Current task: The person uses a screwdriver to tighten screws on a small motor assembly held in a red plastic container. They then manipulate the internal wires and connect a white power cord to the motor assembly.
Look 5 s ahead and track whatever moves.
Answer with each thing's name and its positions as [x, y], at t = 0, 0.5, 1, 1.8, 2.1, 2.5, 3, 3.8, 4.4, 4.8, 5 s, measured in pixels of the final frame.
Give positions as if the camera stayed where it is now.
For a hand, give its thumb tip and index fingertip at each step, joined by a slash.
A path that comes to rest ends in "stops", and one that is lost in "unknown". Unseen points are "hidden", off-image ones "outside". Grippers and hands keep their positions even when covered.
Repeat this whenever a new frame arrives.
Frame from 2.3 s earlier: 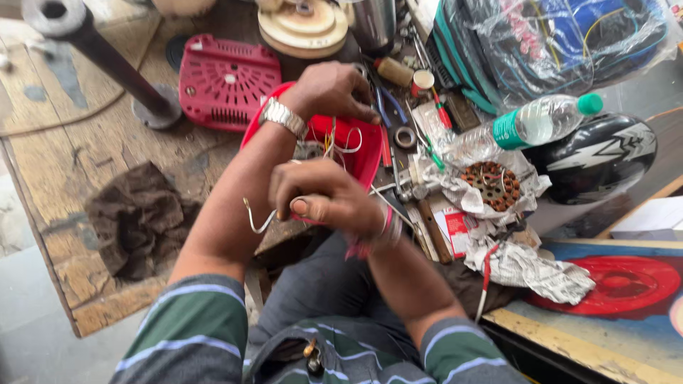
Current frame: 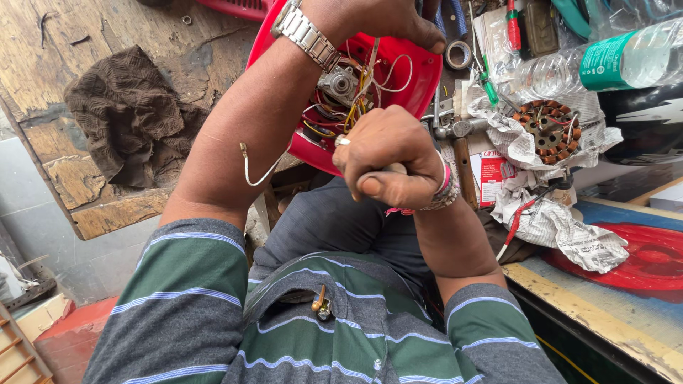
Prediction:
red and white mixer housing with motor and wires: hidden hidden [355, 69] [351, 66] [346, 58] [351, 65] [350, 60] [347, 65] [351, 58] [349, 57] [345, 53]
amber-handled screwdriver: [391, 171] [354, 176] hidden hidden hidden hidden [384, 120] [382, 125] [380, 128] hidden hidden
right hand: [366, 191]/[369, 194] [328, 205]/[343, 200] [346, 128]/[345, 137] [371, 92]/[356, 84] [359, 114]/[344, 127] [385, 93]/[368, 100] [376, 146]/[366, 159] [352, 112]/[330, 109] [371, 159]/[345, 169] [332, 101]/[325, 112] [353, 156]/[355, 170]

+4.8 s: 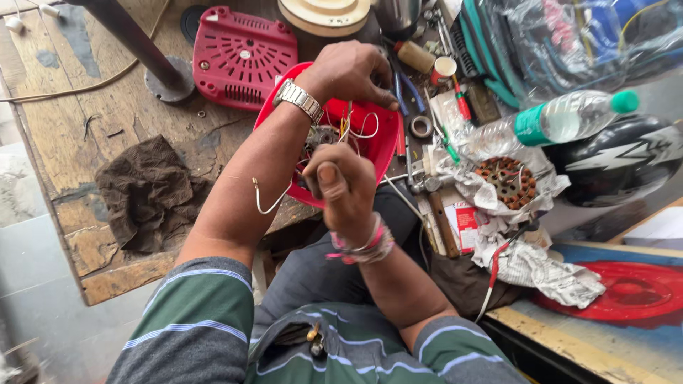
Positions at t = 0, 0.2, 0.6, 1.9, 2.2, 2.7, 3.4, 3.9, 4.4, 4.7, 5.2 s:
red and white mixer housing with motor and wires: [331, 130] [328, 127] [332, 135] [331, 137] [328, 137] [330, 129] [322, 121] [322, 93] [338, 103] stops
amber-handled screwdriver: hidden hidden hidden hidden [368, 189] [476, 230] [474, 243] [459, 135] [405, 97] stops
left hand: [393, 110]/[383, 88] [392, 110]/[380, 90] [396, 108]/[386, 83] [397, 112]/[390, 80] [395, 109]/[385, 85] [309, 46]/[315, 30] [314, 183]/[289, 154] [265, 58]/[279, 34] [282, 89]/[268, 78] stops
right hand: [315, 166]/[311, 174] [331, 204]/[334, 216] [347, 170]/[332, 171] [346, 163]/[339, 167] [348, 181]/[347, 181] [628, 274]/[576, 256] [601, 301]/[563, 280] [546, 135]/[530, 135] [452, 47]/[437, 64] [440, 51]/[429, 70] [452, 48]/[433, 66]

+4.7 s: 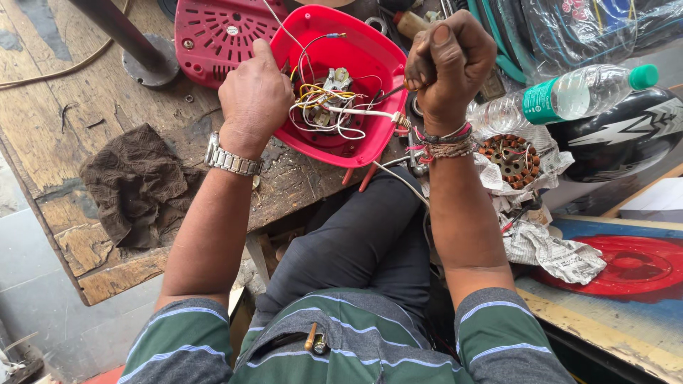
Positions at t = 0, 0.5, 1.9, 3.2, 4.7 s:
red and white mixer housing with motor and wires: [336, 87] [337, 88] [335, 84] [332, 107] [332, 106]
amber-handled screwdriver: [406, 85] [410, 85] [394, 83] [424, 166] [401, 127]
left hand: [276, 73]/[263, 62] [278, 75]/[262, 63] [273, 71]/[261, 57] [268, 98]/[255, 75] [267, 92]/[253, 70]
right hand: [447, 29]/[434, 50] [461, 25]/[438, 46] [430, 20]/[406, 39] [416, 155]/[400, 156] [388, 128]/[372, 141]

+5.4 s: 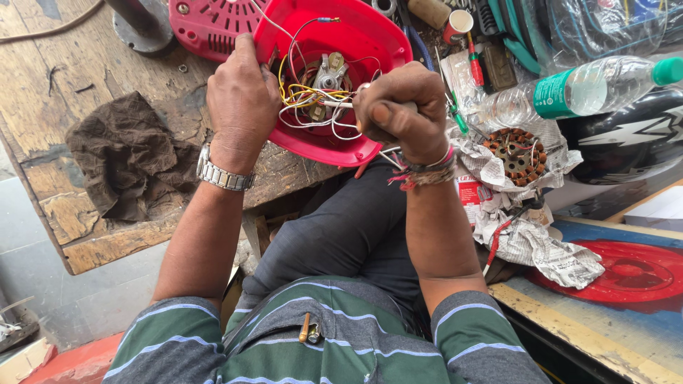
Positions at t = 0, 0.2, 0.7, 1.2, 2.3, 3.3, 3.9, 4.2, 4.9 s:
red and white mixer housing with motor and wires: [333, 81] [328, 76] [324, 76] [331, 74] [324, 67] [276, 20] [301, 23] [300, 36] [338, 87]
amber-handled screwdriver: [399, 109] hidden hidden hidden [542, 204] [485, 168] [487, 148] [471, 143] [495, 137]
left hand: [264, 65]/[250, 45] [258, 64]/[250, 49] [256, 64]/[260, 31] [258, 63]/[255, 23] [366, 151]/[353, 144] [188, 27]/[215, 2] [174, 5]/outside [190, 47]/[205, 26] [245, 96]/[275, 83]
right hand: [380, 108]/[368, 122] [389, 85]/[370, 103] [378, 83]/[356, 93] [381, 87]/[367, 97] [482, 179]/[506, 162] [421, 142]/[422, 137] [437, 156]/[442, 146] [440, 150]/[459, 133] [397, 111]/[367, 96]

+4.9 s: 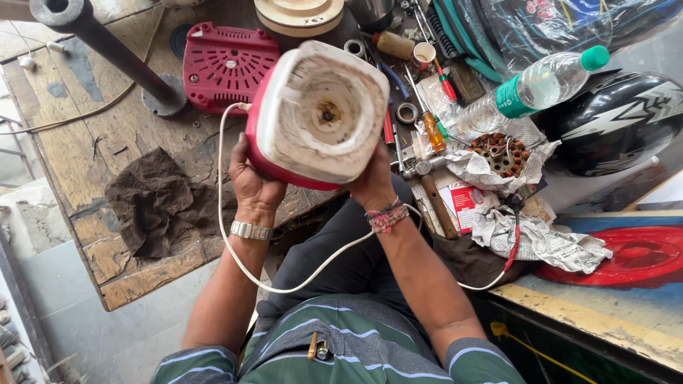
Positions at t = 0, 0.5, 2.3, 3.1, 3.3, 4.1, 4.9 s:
red and white mixer housing with motor and wires: [318, 115] [357, 124] [375, 145] [375, 147] [377, 147] [361, 137] [266, 91]
dark brown rag: [160, 203] [160, 203] [212, 122] [258, 95] [261, 154] [196, 131] [196, 131]
left hand: [238, 135]/[263, 120] [233, 156]/[216, 142] [251, 149]/[261, 125] [299, 98]/[295, 75] [301, 151]/[299, 138] [272, 119]/[284, 115] [276, 83]/[266, 71]
right hand: [375, 128]/[347, 119] [390, 127]/[367, 113] [398, 142]/[379, 129] [392, 146]/[375, 137] [392, 144]/[376, 135] [378, 137]/[366, 132] [343, 200]/[336, 193]

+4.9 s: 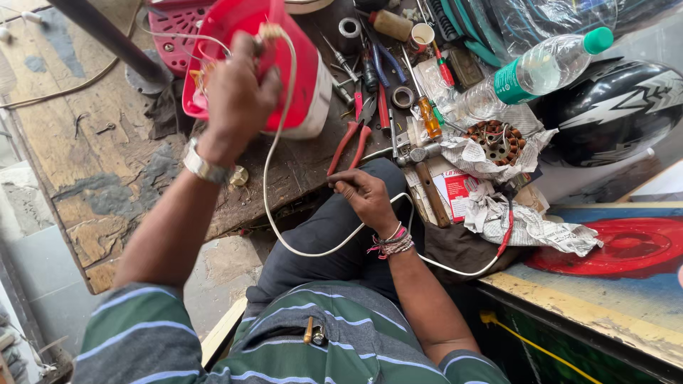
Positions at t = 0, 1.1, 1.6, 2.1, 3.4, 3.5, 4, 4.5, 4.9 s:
red and white mixer housing with motor and wires: [261, 69] [302, 101] [307, 96] [303, 98] [309, 93] stops
white power cord: [315, 254] [315, 254] [338, 264] [380, 272] [354, 260] stops
small cream plastic knob: [239, 176] hidden [251, 165] [281, 173] hidden hidden hidden hidden hidden
left hand: [273, 63]/[262, 49] [295, 156]/[294, 141] [281, 160]/[267, 146] [306, 168]/[289, 165] [285, 123]/[282, 112] [280, 130]/[278, 121] [317, 130]/[318, 119] [319, 130]/[315, 120] [320, 123]/[306, 114]
right hand: [340, 186]/[333, 178] [376, 276]/[369, 240] [375, 120]/[377, 111] [371, 96]/[379, 94] [314, 105]/[314, 95] [312, 90]/[315, 83] [324, 77]/[323, 60] [333, 119]/[331, 107] [317, 142]/[320, 102]

